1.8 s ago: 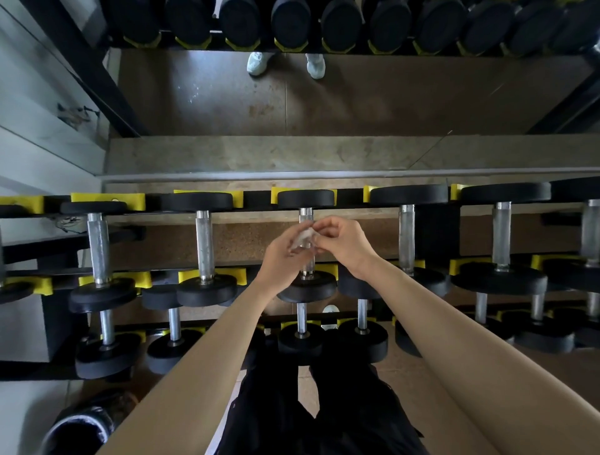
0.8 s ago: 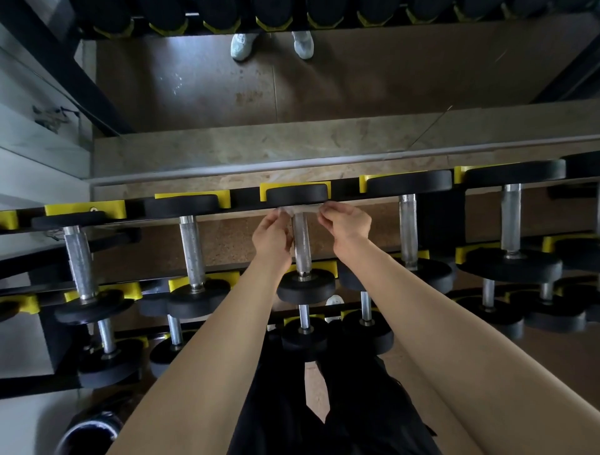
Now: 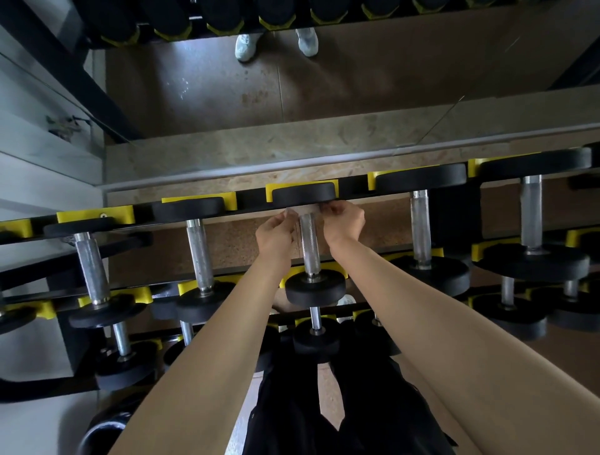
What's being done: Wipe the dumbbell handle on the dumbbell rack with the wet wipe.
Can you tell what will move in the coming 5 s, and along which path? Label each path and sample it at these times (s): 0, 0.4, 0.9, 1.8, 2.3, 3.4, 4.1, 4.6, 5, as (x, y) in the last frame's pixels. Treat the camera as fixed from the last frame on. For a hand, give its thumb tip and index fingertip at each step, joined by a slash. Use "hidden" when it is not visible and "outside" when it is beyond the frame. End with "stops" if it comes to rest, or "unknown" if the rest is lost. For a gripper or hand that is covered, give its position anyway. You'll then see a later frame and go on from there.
white wet wipe: (307, 209) (307, 216) (314, 230) (305, 266) (309, 275) (323, 249) (319, 209) (316, 209) (295, 212)
left hand: (295, 215)/(297, 217) (290, 221)/(295, 227) (296, 235)/(295, 240) (286, 265)/(285, 267) (291, 268)/(288, 266) (295, 249)/(292, 241) (294, 208)/(307, 217) (296, 216)/(294, 213) (291, 217)/(293, 215)
right hand: (327, 211)/(323, 207) (325, 211)/(327, 209) (337, 223)/(338, 222) (324, 261)/(324, 257) (325, 271)/(325, 270) (355, 242)/(356, 239) (320, 209)/(318, 206) (317, 214)/(317, 209) (316, 213)/(314, 209)

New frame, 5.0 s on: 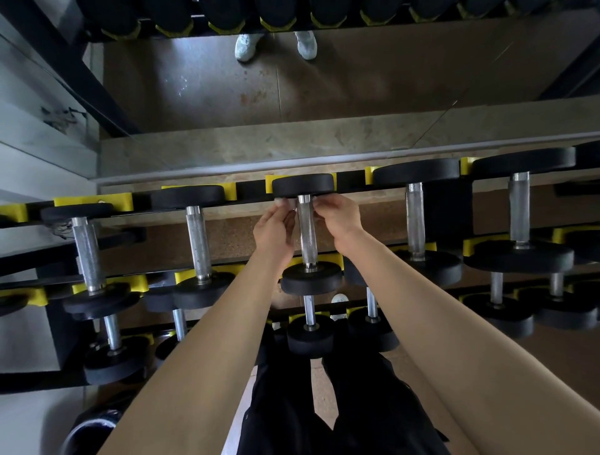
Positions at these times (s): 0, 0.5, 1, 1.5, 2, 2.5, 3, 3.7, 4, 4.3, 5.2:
white wet wipe: (293, 203) (293, 215) (292, 230) (296, 258) (305, 265) (301, 263) (360, 264) (415, 264) (411, 236) (414, 207) (424, 196)
left hand: (290, 207)/(291, 206) (290, 217)/(294, 216) (285, 234)/(290, 233) (287, 261)/(285, 269) (307, 268)/(307, 275) (302, 267)/(303, 276) (348, 261)/(356, 265) (418, 273)/(410, 264) (412, 232)/(407, 229) (417, 202)/(408, 204) (411, 237)/(408, 221)
right hand: (314, 205)/(313, 200) (321, 216)/(318, 214) (319, 228)/(316, 228) (322, 258)/(321, 262) (318, 263)/(319, 266) (325, 262)/(318, 267) (368, 276)/(363, 260) (422, 265)/(418, 261) (432, 258)/(430, 246) (435, 258)/(437, 251) (427, 198)/(428, 194)

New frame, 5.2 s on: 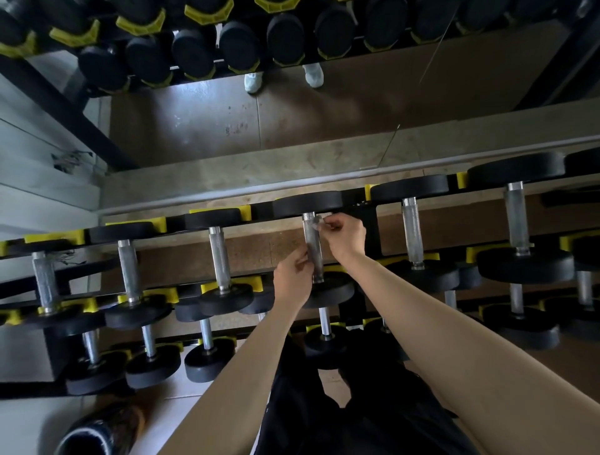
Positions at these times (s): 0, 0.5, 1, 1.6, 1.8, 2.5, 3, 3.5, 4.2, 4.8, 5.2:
white wet wipe: (319, 223) (319, 230) (313, 263) (308, 231) (308, 222) (309, 217) (316, 217) (318, 217) (311, 257) (319, 277) (309, 277)
left hand: (306, 261)/(308, 246) (303, 265)/(306, 247) (308, 261)/(310, 249) (304, 231)/(306, 232) (296, 221)/(298, 223) (295, 221)/(300, 221) (302, 218)/(302, 227) (297, 218)/(300, 223) (293, 252)/(290, 256) (300, 274)/(298, 277) (294, 272)/(287, 277)
right hand: (320, 226)/(323, 222) (320, 233)/(320, 230) (325, 275)/(323, 271) (317, 237)/(316, 228) (316, 225)/(319, 220) (321, 219)/(320, 218) (334, 217)/(333, 215) (336, 217)/(337, 215) (326, 255)/(328, 256) (334, 276)/(335, 276) (321, 277)/(323, 276)

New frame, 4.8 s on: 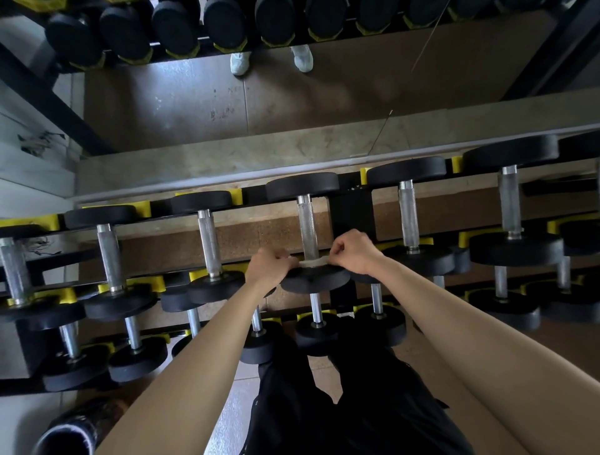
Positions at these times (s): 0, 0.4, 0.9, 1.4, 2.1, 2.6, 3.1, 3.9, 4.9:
white wet wipe: (314, 263) (303, 263) (305, 259) (354, 206) (312, 200) (318, 200) (317, 203) (303, 242) (309, 261)
left hand: (294, 260)/(292, 262) (287, 258)/(281, 263) (288, 255)/(282, 258) (283, 225)/(291, 227) (291, 207)/(294, 205) (295, 206)/(294, 205) (292, 209)/(298, 208) (302, 245)/(293, 250) (307, 265)/(307, 266)
right hand: (329, 261)/(330, 261) (316, 263)/(318, 261) (321, 259)/(321, 259) (360, 207)/(359, 208) (312, 200)/(308, 198) (325, 202)/(322, 200) (321, 213)/(316, 212) (319, 239)/(322, 244) (318, 263)/(319, 262)

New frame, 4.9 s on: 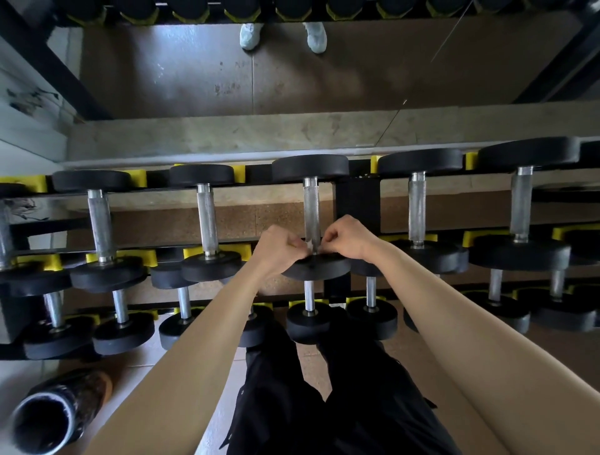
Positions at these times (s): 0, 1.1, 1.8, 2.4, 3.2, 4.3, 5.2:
white wet wipe: (310, 247) (308, 240) (383, 251) (476, 235) (410, 217) (436, 200) (432, 210)
left hand: (308, 251)/(308, 252) (312, 247)/(312, 253) (375, 261)/(374, 234) (486, 236)/(499, 235) (418, 209)/(410, 214) (410, 226)/(411, 213) (441, 226)/(444, 201)
right hand: (320, 249)/(321, 249) (329, 242)/(326, 240) (403, 271)/(404, 264) (470, 239)/(470, 235) (421, 231)/(421, 214) (438, 200)/(438, 195) (436, 214)/(431, 208)

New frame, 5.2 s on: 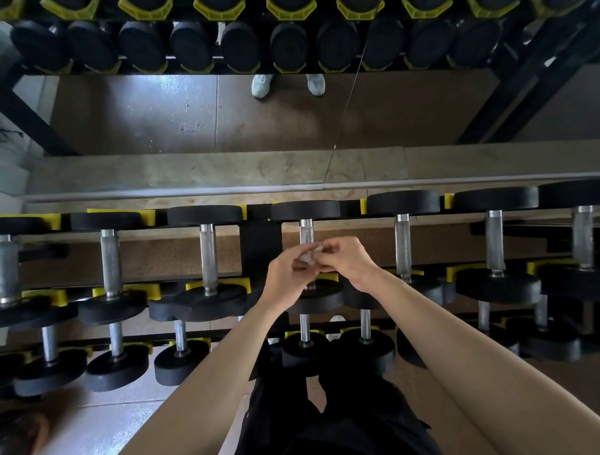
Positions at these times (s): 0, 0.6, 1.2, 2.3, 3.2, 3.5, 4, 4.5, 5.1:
white wet wipe: (310, 254) (301, 226) (305, 224) (306, 233) (301, 278) (313, 281) (308, 281) (309, 271) (305, 229)
left hand: (317, 269)/(318, 246) (293, 230)/(295, 234) (287, 225)/(290, 227) (287, 232)/(289, 235) (286, 272)/(280, 276) (297, 276)/(284, 280) (292, 281)/(283, 291) (293, 270)/(293, 277) (290, 237)/(295, 234)
right hand: (313, 258)/(312, 252) (318, 230)/(319, 225) (316, 224)/(318, 226) (318, 232)/(319, 235) (315, 280)/(318, 282) (327, 279)/(331, 281) (325, 280)/(327, 282) (324, 274)/(326, 272) (320, 232)/(316, 231)

